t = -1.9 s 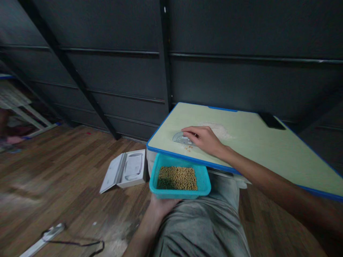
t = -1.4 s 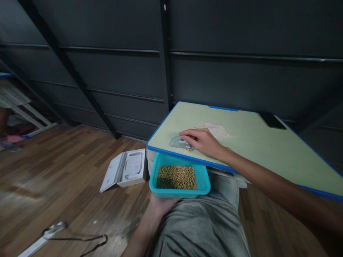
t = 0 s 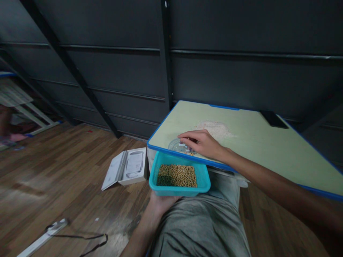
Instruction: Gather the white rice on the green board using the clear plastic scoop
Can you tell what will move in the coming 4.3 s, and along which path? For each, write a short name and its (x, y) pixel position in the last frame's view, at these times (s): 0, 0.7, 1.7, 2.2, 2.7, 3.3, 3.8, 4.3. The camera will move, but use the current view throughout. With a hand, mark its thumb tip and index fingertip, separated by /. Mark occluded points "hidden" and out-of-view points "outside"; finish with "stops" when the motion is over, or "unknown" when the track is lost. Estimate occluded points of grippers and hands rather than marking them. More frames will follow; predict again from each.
clear plastic semicircular scoop: (180, 146) (179, 147) (190, 135) (198, 131) (198, 131) (193, 132) (190, 135) (188, 137)
right hand: (182, 141)/(177, 140) (182, 142)/(176, 141) (193, 131)/(188, 129) (199, 124)/(194, 123) (199, 124)/(194, 122) (194, 126)/(189, 125) (191, 129)/(185, 128) (189, 132)/(181, 132)

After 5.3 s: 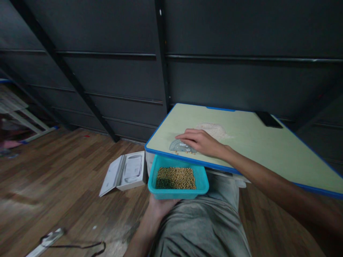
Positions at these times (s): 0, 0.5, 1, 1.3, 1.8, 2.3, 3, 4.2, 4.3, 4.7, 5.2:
clear plastic semicircular scoop: (182, 146) (181, 150) (185, 143) (188, 142) (186, 140) (188, 143) (186, 145) (175, 135) (181, 133) (186, 122) (182, 121)
left hand: (168, 174)/(173, 166) (168, 174)/(172, 166) (168, 174)/(175, 167) (169, 174)/(176, 167) (169, 173)/(175, 167) (168, 174)/(174, 167) (172, 175)/(180, 169) (171, 178)/(176, 169) stops
right hand: (183, 142)/(175, 140) (182, 145)/(173, 144) (186, 138)/(178, 136) (189, 137)/(182, 137) (189, 135)/(182, 135) (188, 138)/(183, 137) (187, 142)/(182, 139) (176, 130)/(173, 130) (183, 128)/(180, 128) (188, 117)/(184, 111) (189, 118)/(182, 122)

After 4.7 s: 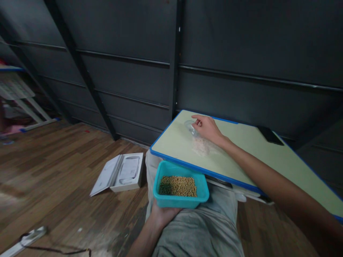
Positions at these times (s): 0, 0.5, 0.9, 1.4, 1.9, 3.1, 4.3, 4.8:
clear plastic semicircular scoop: (191, 128) (188, 128) (194, 133) (196, 136) (199, 139) (190, 131) (180, 153) (192, 139)
teal plastic tub of beans: (180, 185) (178, 184) (177, 184) (182, 186) (189, 186) (184, 183) stops
left hand: (171, 181)/(178, 173) (167, 181)/(177, 175) (167, 182)/(174, 173) (171, 182)/(176, 173) (179, 185)/(182, 173) (175, 182)/(179, 171) (169, 177)/(176, 172) (168, 178)/(175, 173)
right hand: (194, 124)/(191, 118) (195, 125)/(187, 128) (200, 130)/(192, 132) (198, 133)/(193, 136) (202, 134)/(196, 138) (192, 129)/(188, 128) (183, 150)/(177, 148) (195, 135)/(190, 132)

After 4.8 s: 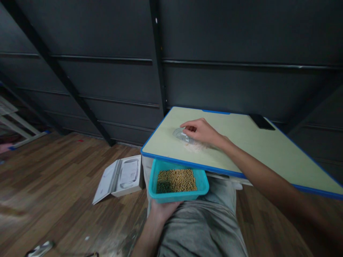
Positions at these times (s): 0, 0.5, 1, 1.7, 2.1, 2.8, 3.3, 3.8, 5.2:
clear plastic semicircular scoop: (183, 136) (179, 141) (176, 147) (185, 133) (189, 136) (186, 139) (179, 139) (175, 139) (192, 140)
right hand: (185, 131)/(180, 129) (181, 137)/(175, 136) (177, 143)/(171, 140) (187, 129)/(182, 127) (191, 131)/(186, 131) (187, 136)/(182, 134) (181, 135)/(175, 133) (176, 135)/(170, 134) (195, 136)/(190, 134)

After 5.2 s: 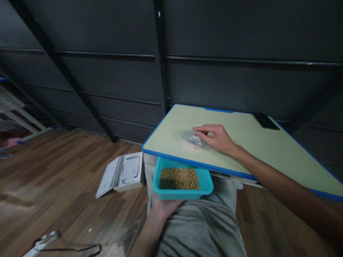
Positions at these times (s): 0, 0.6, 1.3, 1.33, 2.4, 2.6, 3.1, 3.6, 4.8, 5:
clear plastic semicircular scoop: (193, 138) (192, 143) (189, 152) (189, 152) (200, 135) (201, 132) (199, 134) (196, 137) (190, 152) (189, 153)
right hand: (197, 134)/(191, 131) (193, 138)/(187, 136) (191, 148)/(185, 146) (191, 147)/(186, 145) (204, 130)/(199, 127) (206, 127)/(200, 125) (203, 129)/(197, 127) (199, 132)/(193, 131) (191, 148)/(186, 145) (190, 150)/(186, 147)

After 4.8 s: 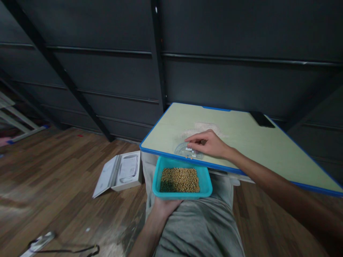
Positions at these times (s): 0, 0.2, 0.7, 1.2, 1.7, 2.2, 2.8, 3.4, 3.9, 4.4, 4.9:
clear plastic semicircular scoop: (188, 150) (187, 151) (208, 127) (205, 131) (203, 134) (201, 136) (201, 137) (200, 142) (198, 144) (195, 152) (199, 137)
right hand: (189, 145)/(184, 143) (188, 148)/(184, 145) (211, 120)/(207, 118) (207, 126)/(203, 125) (205, 129)/(200, 128) (204, 129)/(199, 128) (202, 132)/(197, 131) (200, 137)/(196, 135) (199, 139)/(193, 137) (196, 149)/(191, 145) (201, 131)/(196, 130)

